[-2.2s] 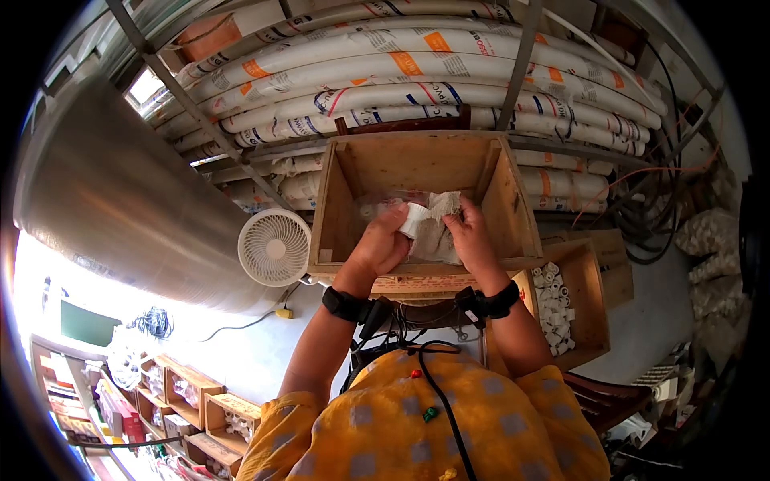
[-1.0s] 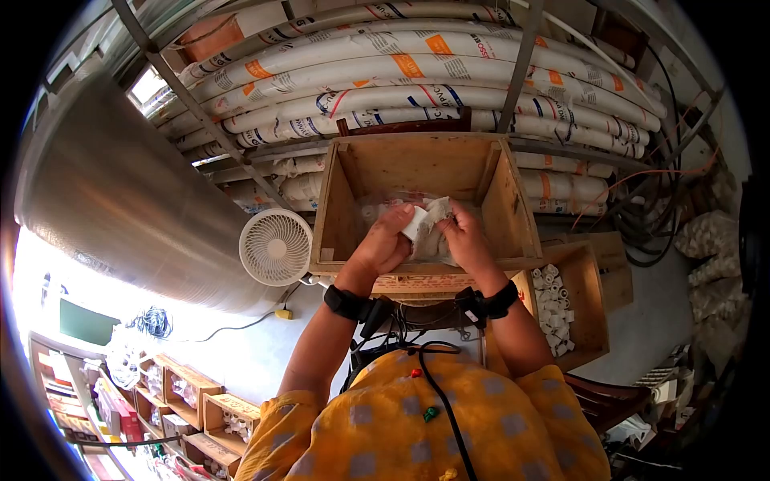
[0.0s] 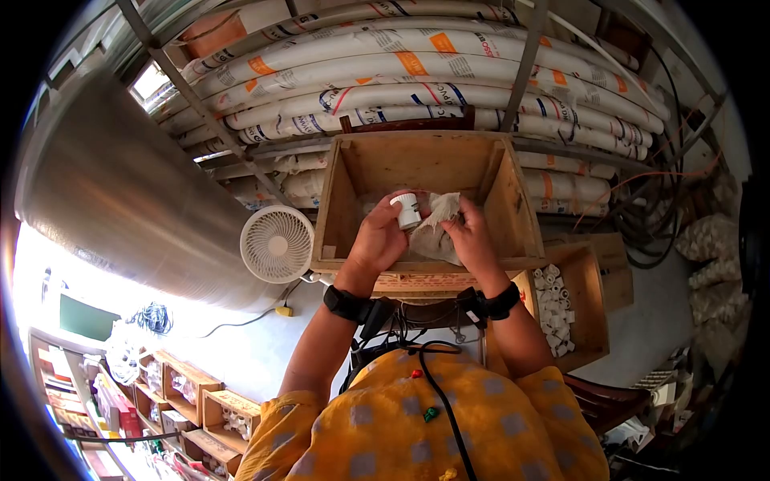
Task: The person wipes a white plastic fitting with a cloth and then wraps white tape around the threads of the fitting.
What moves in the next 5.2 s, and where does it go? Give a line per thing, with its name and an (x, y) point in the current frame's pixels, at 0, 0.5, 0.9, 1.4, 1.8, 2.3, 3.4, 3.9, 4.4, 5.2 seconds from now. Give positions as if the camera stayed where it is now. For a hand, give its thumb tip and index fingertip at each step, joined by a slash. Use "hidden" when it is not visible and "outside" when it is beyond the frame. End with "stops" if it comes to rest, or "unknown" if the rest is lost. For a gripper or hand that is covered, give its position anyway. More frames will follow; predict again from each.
white plastic pipe fitting: (405, 210) (408, 206) (421, 214) (430, 212) (428, 210) (425, 213) (431, 212) (427, 217) stops
left hand: (397, 202)/(413, 192) (398, 204)/(407, 192) (419, 214)/(425, 202) (414, 208)/(427, 208) (417, 212)/(431, 207) (425, 229)/(426, 206) (429, 231)/(433, 214) (426, 233)/(432, 209) stops

